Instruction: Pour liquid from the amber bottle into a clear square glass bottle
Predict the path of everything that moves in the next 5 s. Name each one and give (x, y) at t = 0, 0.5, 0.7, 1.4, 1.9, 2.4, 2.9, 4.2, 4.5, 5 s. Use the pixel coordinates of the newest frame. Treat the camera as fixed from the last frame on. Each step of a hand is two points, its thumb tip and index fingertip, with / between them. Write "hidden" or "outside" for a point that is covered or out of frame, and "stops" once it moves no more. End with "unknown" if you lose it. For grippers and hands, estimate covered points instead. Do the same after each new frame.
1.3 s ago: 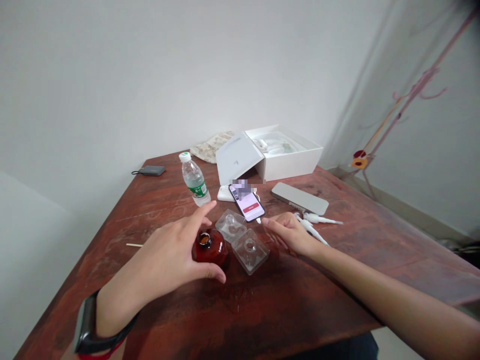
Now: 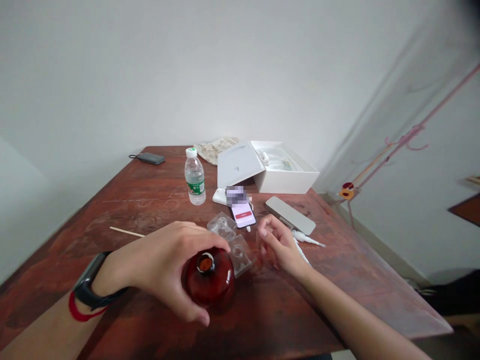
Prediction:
amber bottle: (209, 277) (238, 292) (241, 279) (250, 296) (249, 285) (289, 244) (283, 230) (267, 236) (266, 235) (266, 231)
clear square glass bottle: (239, 257) (239, 257) (239, 257) (239, 257) (239, 257) (239, 257) (237, 263) (198, 261) (199, 259) (202, 259)
left hand: (209, 333)/(227, 265) outside/(255, 270) (263, 340)/(258, 253) outside/(261, 241) (271, 353)/(257, 236) (231, 286)/(244, 238) (236, 288)/(247, 239) (211, 281)/(210, 236) (212, 278)/(210, 236) (211, 275)/(209, 236)
right hand: (258, 227)/(261, 234) (277, 306)/(247, 248) (267, 351)/(251, 232) outside/(243, 243) unknown

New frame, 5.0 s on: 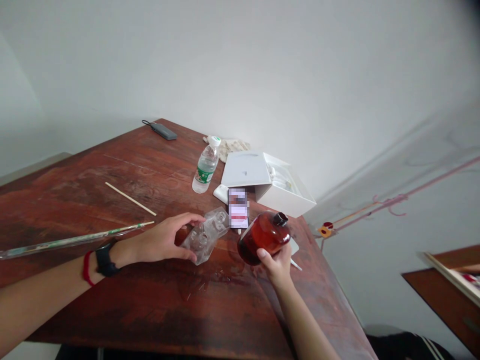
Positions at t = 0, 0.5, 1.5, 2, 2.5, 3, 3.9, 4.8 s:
amber bottle: (263, 237) (254, 239) (239, 247) (238, 249) stops
left hand: (199, 261)/(205, 224) (199, 254)/(203, 215) (204, 261)/(208, 218) (205, 263)/(211, 220) (204, 263)/(214, 229) (201, 268)/(211, 237) stops
right hand: (255, 248)/(264, 229) (242, 254)/(258, 224) (229, 265)/(241, 226) (230, 267)/(237, 227) (234, 264)/(236, 229) (238, 262)/(235, 232) (244, 262)/(235, 234) (244, 261)/(235, 232)

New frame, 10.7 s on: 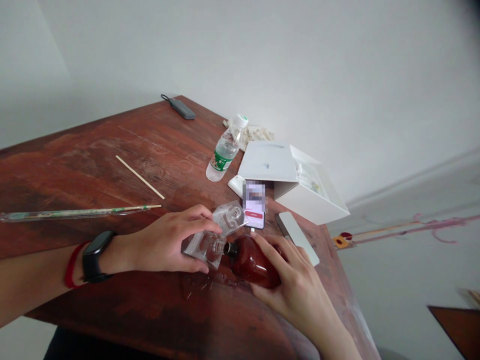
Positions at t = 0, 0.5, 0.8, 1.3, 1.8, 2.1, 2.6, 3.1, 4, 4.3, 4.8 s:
right hand: (259, 272)/(251, 236) (258, 272)/(252, 237) (256, 271)/(251, 235) (258, 271)/(251, 235) (257, 269)/(250, 233) (257, 266)/(249, 232) stops

